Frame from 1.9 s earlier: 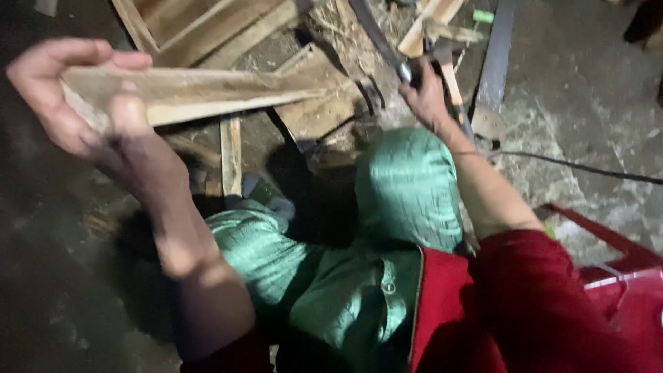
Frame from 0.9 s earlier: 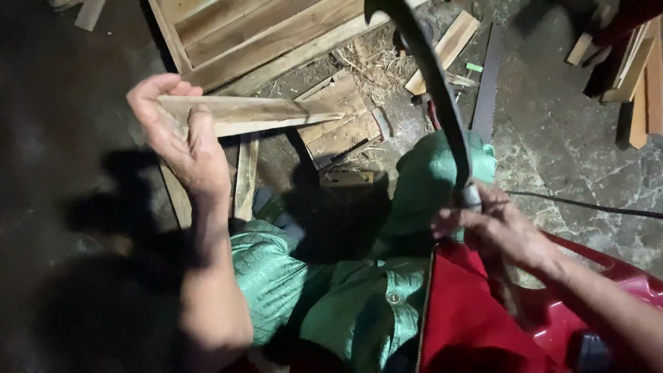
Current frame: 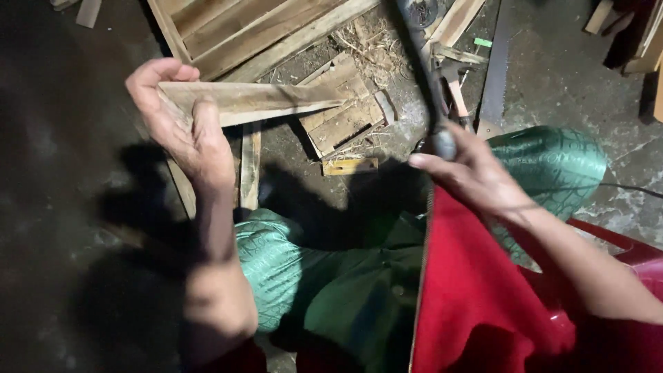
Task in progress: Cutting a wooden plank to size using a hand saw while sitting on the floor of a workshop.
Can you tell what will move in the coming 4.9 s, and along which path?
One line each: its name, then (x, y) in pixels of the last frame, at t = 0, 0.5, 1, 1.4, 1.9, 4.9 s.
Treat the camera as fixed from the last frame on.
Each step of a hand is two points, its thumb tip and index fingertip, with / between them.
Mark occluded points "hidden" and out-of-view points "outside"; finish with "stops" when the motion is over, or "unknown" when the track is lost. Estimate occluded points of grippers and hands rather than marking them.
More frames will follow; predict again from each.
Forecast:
long pale wooden plank: (252, 102) (258, 87) (247, 89) (245, 111) (246, 115) (345, 128)
hooked machete with long handle: (434, 109) (303, 125) (287, 124) (277, 124) (288, 130) (321, 69)
left hand: (206, 109)/(180, 69) (197, 88)/(183, 83) (153, 99)/(145, 90) (164, 127)/(155, 119) (173, 131)/(171, 122) unknown
right hand: (412, 160)/(438, 158) (348, 171)/(360, 167) (352, 160)/(336, 151) (335, 168)/(327, 142) (338, 167)/(338, 158) (376, 138)/(363, 111)

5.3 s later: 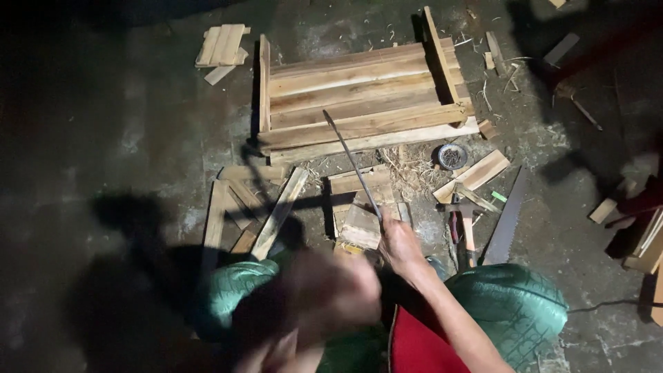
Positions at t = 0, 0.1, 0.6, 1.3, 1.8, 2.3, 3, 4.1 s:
long pale wooden plank: (360, 225) (364, 226) (327, 195) (297, 191) (292, 189) (294, 188) (291, 188) (283, 180)
hooked machete with long handle: (357, 174) (357, 174) (356, 175) (314, 198) (315, 198) (316, 198) (314, 199) (351, 178)
left hand: (336, 287)/(363, 264) (355, 257)/(362, 227) (315, 193)/(315, 202) (240, 181)/(235, 177) (231, 175)/(229, 174) (237, 176)/(236, 174) (231, 175)/(227, 168) (225, 159)/(227, 151)
right hand: (384, 209)/(392, 245) (382, 208)/(389, 246) (362, 223)/(372, 223) (336, 238)/(340, 236) (339, 242)/(340, 233) (339, 242)/(343, 237) (342, 241)/(343, 241) (368, 222)/(363, 225)

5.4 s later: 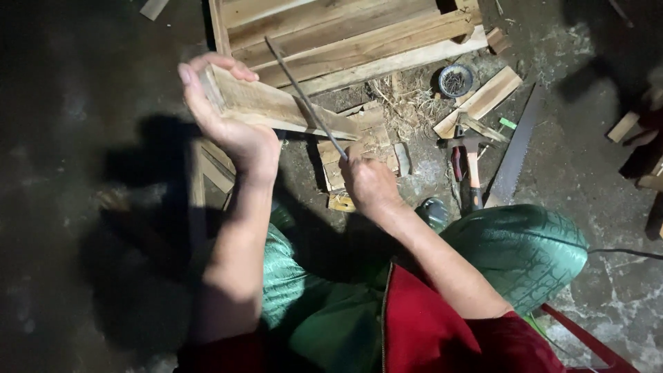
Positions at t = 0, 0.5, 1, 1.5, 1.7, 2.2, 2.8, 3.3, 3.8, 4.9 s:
long pale wooden plank: (278, 108) (271, 153) (253, 149) (256, 144) (253, 140) (249, 136) (250, 139) (252, 140) (252, 135) (257, 139)
hooked machete with long handle: (316, 116) (315, 134) (310, 139) (297, 145) (316, 136) (292, 140) (296, 143) (301, 140) (316, 138) (291, 144)
left hand: (190, 77)/(231, 69) (185, 147)/(195, 143) (162, 146)/(171, 151) (159, 141)/(175, 147) (151, 130)/(163, 135) (148, 132)/(162, 139) (152, 124)/(164, 134) (153, 131)/(163, 134) (151, 121)/(160, 127) (154, 130)/(154, 131)
right hand: (357, 167)/(355, 137) (336, 176)/(338, 182) (335, 185)/(340, 182) (333, 193)/(337, 193) (339, 182)/(342, 181) (333, 189)/(331, 181) (335, 192)/(337, 195) (334, 188)/(336, 186) (344, 189)/(347, 191) (333, 190)/(333, 195)

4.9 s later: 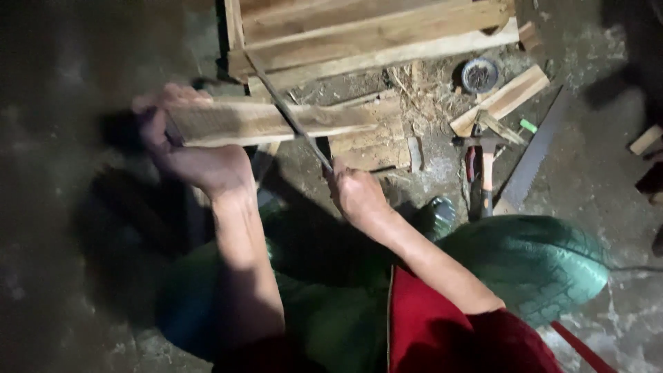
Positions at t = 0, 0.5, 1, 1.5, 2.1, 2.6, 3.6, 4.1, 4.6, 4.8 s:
long pale wooden plank: (267, 123) (265, 116) (267, 113) (262, 112) (264, 112) (263, 109) (278, 107) (322, 103) stops
hooked machete with long handle: (298, 126) (332, 117) (329, 119) (307, 121) (308, 120) (327, 122) (360, 100) (341, 98) (332, 101) (320, 100)
left hand: (150, 106)/(151, 107) (154, 103)/(154, 99) (154, 99)/(152, 90) (152, 98)/(156, 101) (160, 132)/(149, 99) (173, 146)/(152, 94) (165, 90)/(178, 78) (239, 81)/(249, 100) (214, 81)/(236, 94) (216, 82)/(238, 94)
right hand: (340, 180)/(339, 184) (355, 161)/(356, 168) (355, 163)/(345, 172) (343, 162)/(341, 172) (347, 174)/(342, 182) (356, 163)/(353, 176) (382, 157)/(377, 154) (370, 159)/(367, 150) (367, 144)/(361, 172) (364, 164)/(359, 150)

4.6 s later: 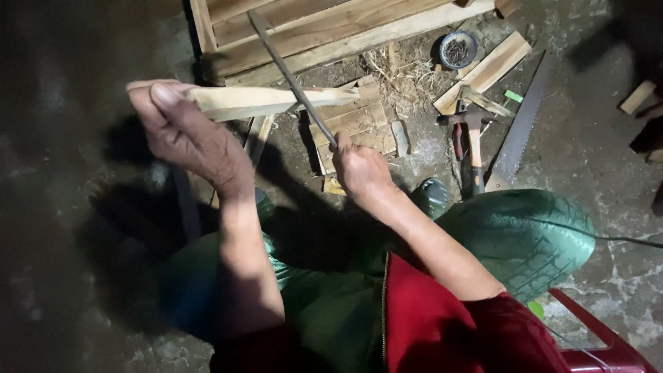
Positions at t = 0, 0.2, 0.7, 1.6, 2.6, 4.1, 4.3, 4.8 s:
long pale wooden plank: (267, 100) (268, 102) (271, 106) (262, 104) (264, 103) (286, 141) (285, 139) (259, 127)
hooked machete with long handle: (302, 97) (293, 98) (312, 100) (307, 96) (295, 98) (299, 102) (272, 118) (307, 109)
left hand: (154, 94)/(185, 104) (157, 96)/(187, 104) (157, 99)/(193, 103) (144, 99)/(184, 104) (158, 101)/(192, 102) (200, 145)/(229, 137) (194, 156)/(222, 145) (147, 132)/(182, 131)
right hand: (343, 137)/(340, 165) (344, 157)/(339, 143) (337, 151)/(339, 151) (340, 163)/(346, 155) (337, 169)/(340, 165) (339, 178)/(340, 164) (329, 190)/(332, 180) (341, 164)/(340, 159)

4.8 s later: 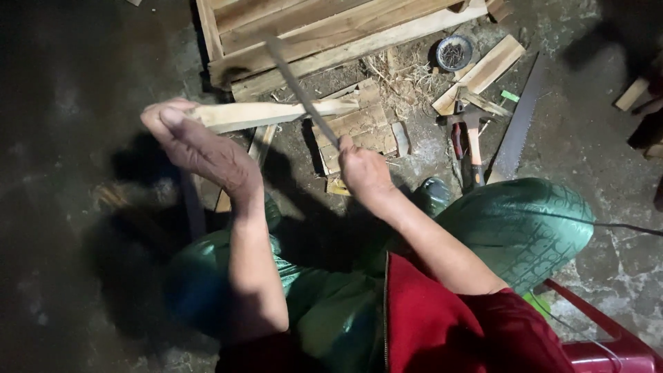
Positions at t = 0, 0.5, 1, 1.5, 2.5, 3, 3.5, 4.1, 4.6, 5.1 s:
long pale wooden plank: (267, 113) (268, 97) (241, 106) (191, 127) (328, 132) (321, 119) (254, 64) (272, 100) (280, 108) (270, 115)
hooked machete with long handle: (311, 108) (306, 104) (357, 93) (341, 109) (355, 124) (350, 106) (366, 98) (339, 97) (288, 103) (285, 110)
left hand: (166, 113)/(196, 117) (165, 88)/(198, 96) (172, 107)/(158, 108) (54, 73)/(18, 67) (303, 146)/(310, 121) (346, 168)/(351, 162) (283, 69)/(252, 50) (262, 100)/(232, 73) (287, 122)/(254, 90) (265, 131)/(246, 117)
right hand: (344, 160)/(343, 156) (346, 160)/(346, 157) (368, 137)/(366, 145) (340, 172)/(349, 135) (349, 162)/(361, 166) (354, 138)/(363, 153) (365, 131)/(368, 146) (357, 154)/(360, 154) (344, 182)/(346, 174) (338, 180)/(339, 176)

